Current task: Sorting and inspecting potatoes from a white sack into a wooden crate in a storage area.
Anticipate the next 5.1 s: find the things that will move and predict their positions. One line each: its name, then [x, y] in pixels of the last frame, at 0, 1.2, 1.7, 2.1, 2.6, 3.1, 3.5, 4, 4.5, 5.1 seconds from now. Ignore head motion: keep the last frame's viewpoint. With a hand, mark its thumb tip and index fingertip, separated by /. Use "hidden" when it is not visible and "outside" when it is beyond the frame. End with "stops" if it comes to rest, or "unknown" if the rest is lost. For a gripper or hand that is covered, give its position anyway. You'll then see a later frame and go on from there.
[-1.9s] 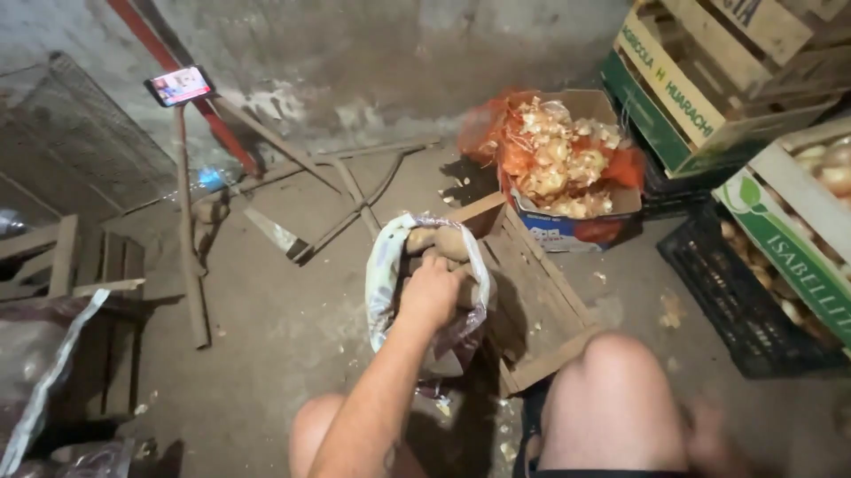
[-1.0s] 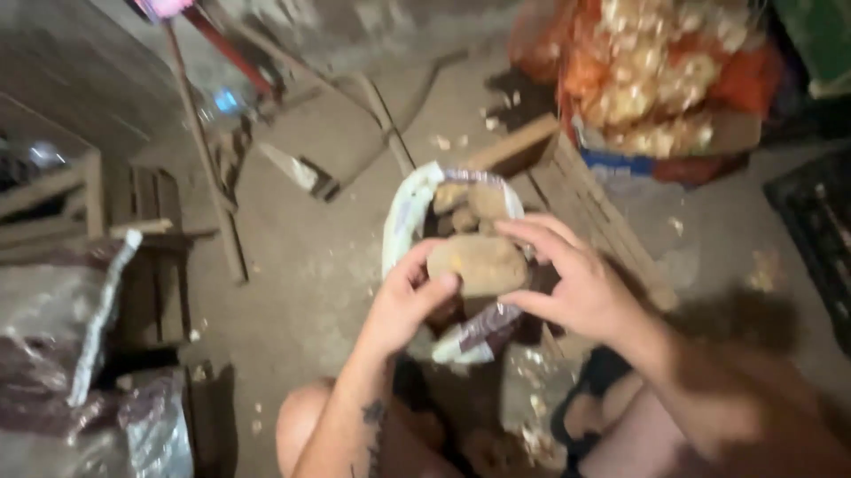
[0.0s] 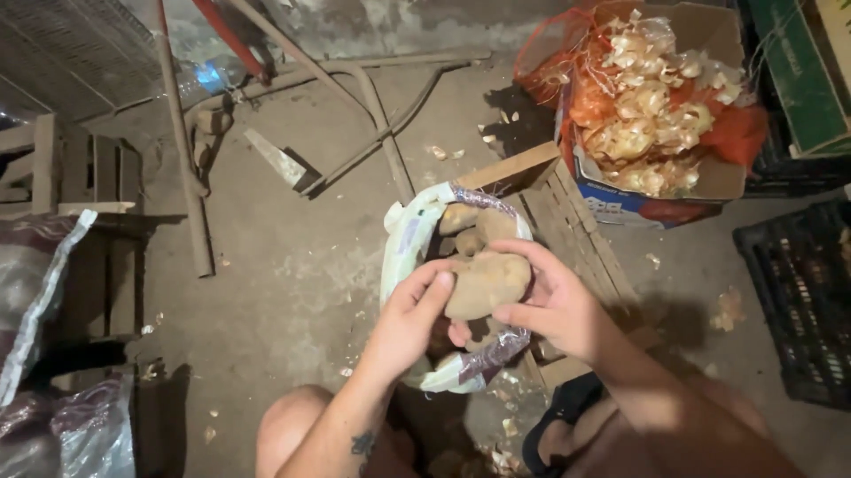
oblong potato with yellow scuffs: hidden hidden hidden [477, 308] [493, 295] [496, 297] [497, 302] [500, 301] [500, 293] [506, 287]
left hand: [445, 281]/[461, 263] [473, 292]/[467, 274] [472, 293]/[459, 262] [456, 319]/[475, 289] [484, 329]/[474, 270] [474, 305]/[470, 267] [456, 285]/[461, 281] [453, 281]/[465, 269] [455, 280]/[467, 260] [464, 283]/[468, 279]
right hand: [496, 319]/[495, 243] [560, 263]/[560, 267] [528, 263]/[528, 226] [503, 323]/[497, 261] [524, 284]/[510, 265] [514, 306]/[498, 274] [523, 296]/[505, 277] [533, 286]/[509, 276] [529, 279]/[508, 273] [532, 272]/[510, 270]

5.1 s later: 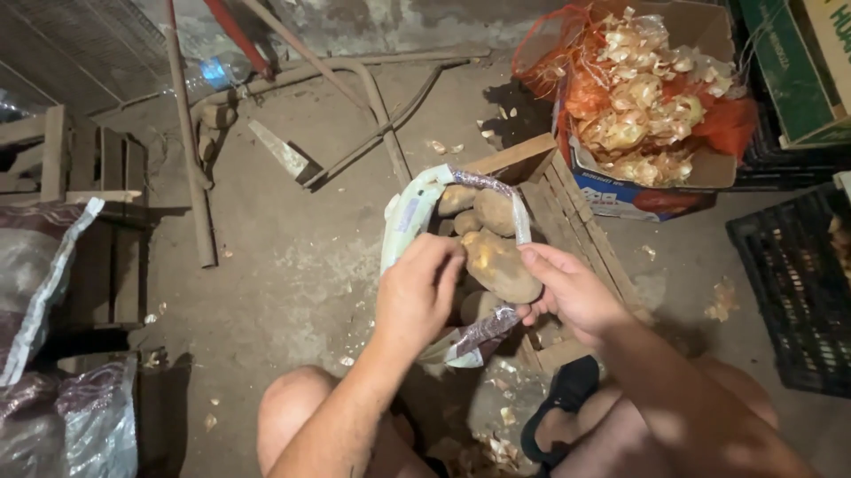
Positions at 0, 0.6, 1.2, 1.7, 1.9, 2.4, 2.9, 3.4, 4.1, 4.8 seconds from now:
oblong potato with yellow scuffs: [501, 266] [555, 214] hidden hidden hidden hidden hidden hidden hidden hidden
brown potato with small yellow spots: [495, 210] [495, 210] [495, 210] [486, 215] [483, 208] [479, 239] [485, 266] [495, 249] [569, 233] hidden
left hand: [461, 259]/[465, 255] [457, 261]/[454, 225] [447, 264]/[452, 255] [442, 260]/[445, 246] [434, 258]/[432, 242] [476, 279]/[452, 216] [469, 267]/[464, 235] [469, 259]/[473, 239] [446, 256]/[450, 242] [433, 264]/[441, 247]
right hand: [526, 252]/[506, 253] [556, 234]/[553, 200] [546, 248]/[545, 234] [487, 242]/[484, 205] [494, 225]/[484, 192] [485, 260]/[489, 201] [499, 270]/[485, 226] [504, 259]/[498, 218] [559, 248]/[559, 212] [538, 211]/[536, 195]

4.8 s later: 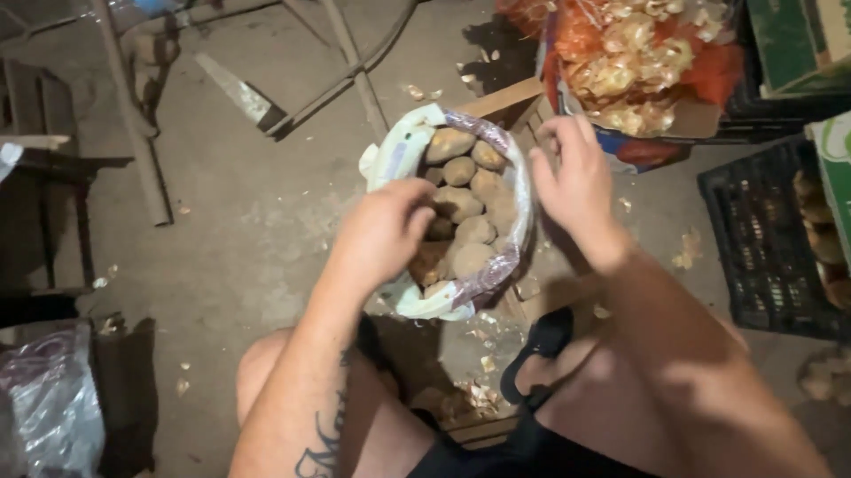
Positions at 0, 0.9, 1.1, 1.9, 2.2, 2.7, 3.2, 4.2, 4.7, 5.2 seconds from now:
wide brown potato: hidden [485, 191] [483, 188] [494, 179] [490, 186] [490, 182] [507, 196] hidden hidden hidden
dark potato with a yellow patch: [449, 143] [449, 143] [449, 143] [449, 143] [449, 143] [449, 143] [449, 143] [449, 143] [453, 157] [458, 173]
left hand: [429, 210]/[436, 192] [443, 185]/[448, 174] [472, 227]/[454, 167] [459, 214]/[467, 182] [466, 207]/[470, 196] [464, 202]/[450, 185] [490, 238]/[461, 174] [416, 217]/[417, 187] [431, 239]/[418, 198] [449, 214]/[413, 153]
right hand: [536, 157]/[535, 139] [507, 215]/[502, 156] [516, 201]/[504, 152] [511, 196]/[514, 151] [503, 204]/[505, 155] [524, 188]/[515, 158] [524, 183]/[517, 139] [517, 143]/[515, 121] [426, 156]/[423, 136] [459, 187]/[470, 141]

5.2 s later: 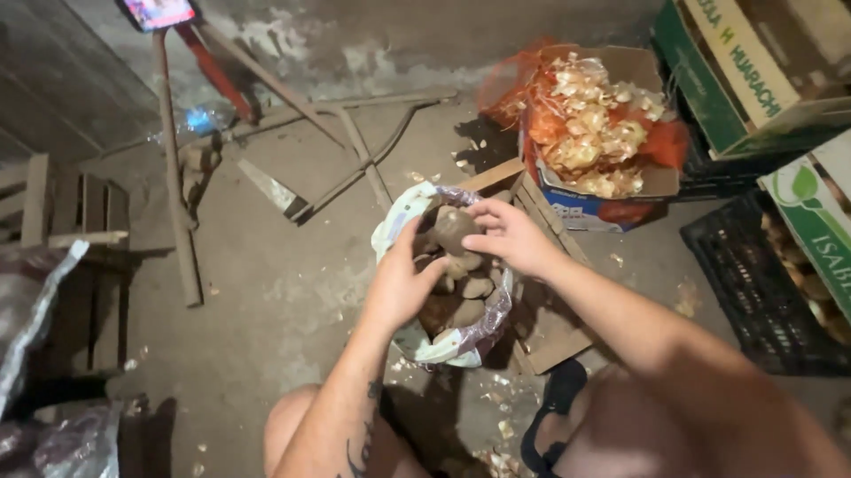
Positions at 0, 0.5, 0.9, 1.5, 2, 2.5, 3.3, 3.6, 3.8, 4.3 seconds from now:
dark potato with a yellow patch: [456, 231] [463, 240] [541, 195] hidden hidden hidden hidden hidden hidden hidden
smooth oval potato: hidden hidden hidden hidden [453, 239] [463, 243] [534, 197] [531, 220] [527, 230] [511, 216]
left hand: [451, 262]/[419, 218] [476, 274]/[455, 227] [463, 281]/[447, 233] [419, 258]/[413, 239] [420, 255]/[420, 241] [460, 269]/[451, 230] [407, 240]/[402, 222] [414, 251]/[407, 229] [430, 257]/[427, 238] [446, 268]/[443, 248]
right hand: [457, 242]/[464, 206] [472, 267]/[467, 226] [555, 178]/[546, 180] [543, 192]/[535, 180] [465, 254]/[453, 234] [481, 240]/[468, 215] [538, 208]/[545, 182] [534, 233]/[534, 208] [528, 239]/[531, 217] [533, 218]/[544, 194]

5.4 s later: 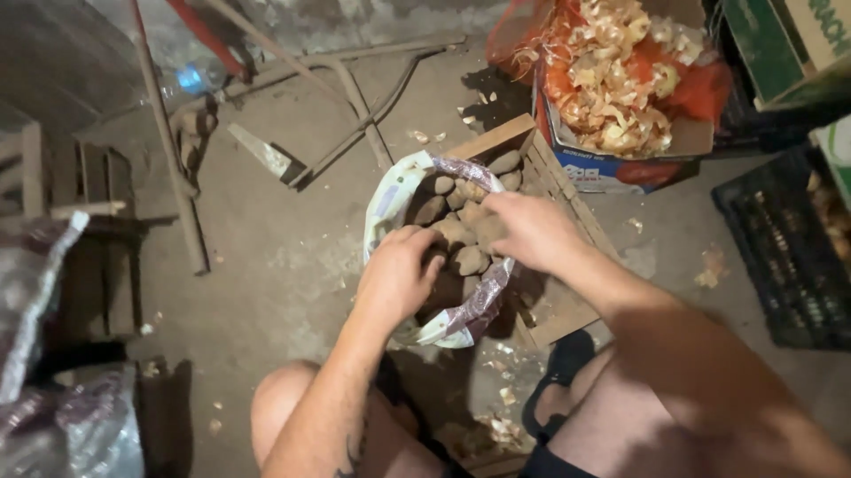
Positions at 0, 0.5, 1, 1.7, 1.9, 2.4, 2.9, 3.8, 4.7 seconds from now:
long yellowish potato: [488, 228] [467, 235] [430, 226] [448, 226] [453, 230] [454, 238] [450, 232] [540, 222] hidden
left hand: [441, 261]/[442, 236] [463, 273]/[453, 197] [417, 240]/[433, 202] [437, 244]/[439, 208] [448, 250]/[447, 213] [458, 262]/[454, 212] [455, 257]/[446, 209] [431, 246]/[427, 213] [427, 248]/[431, 223]
right hand: [495, 250]/[484, 215] [484, 212]/[477, 205] [485, 231]/[472, 203] [473, 236]/[471, 232] [469, 240]/[469, 235] [482, 225]/[474, 221] [500, 222]/[482, 211] [544, 238]/[542, 219] [475, 266]/[452, 248]

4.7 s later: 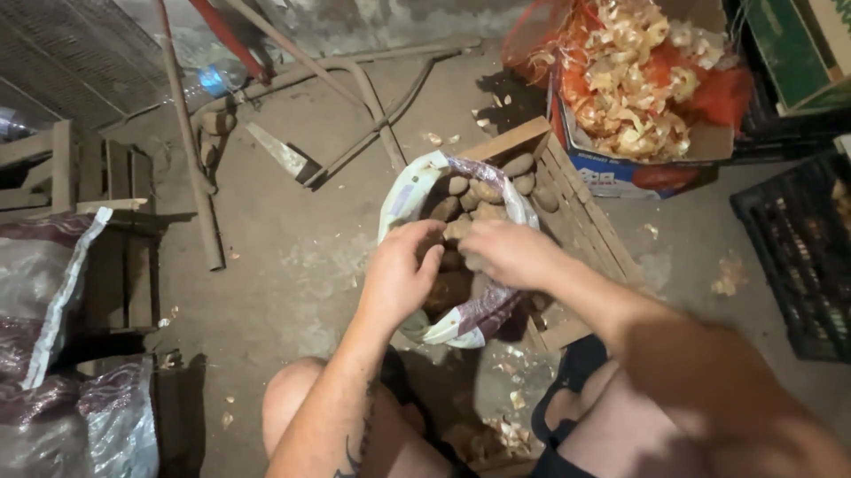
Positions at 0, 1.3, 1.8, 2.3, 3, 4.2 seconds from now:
blemished tan potato: hidden [475, 236] [478, 227] [478, 228] [477, 222] [479, 208]
left hand: [441, 247]/[445, 223] [454, 235]/[452, 237] [463, 247]/[460, 237] [453, 234]/[452, 224] [455, 239]/[453, 227] [442, 224]/[444, 224]
right hand: [487, 267]/[464, 249] [484, 223]/[481, 224] [493, 214]/[489, 218] [494, 212]/[491, 215] [494, 216]/[492, 210] [493, 227]/[496, 198]

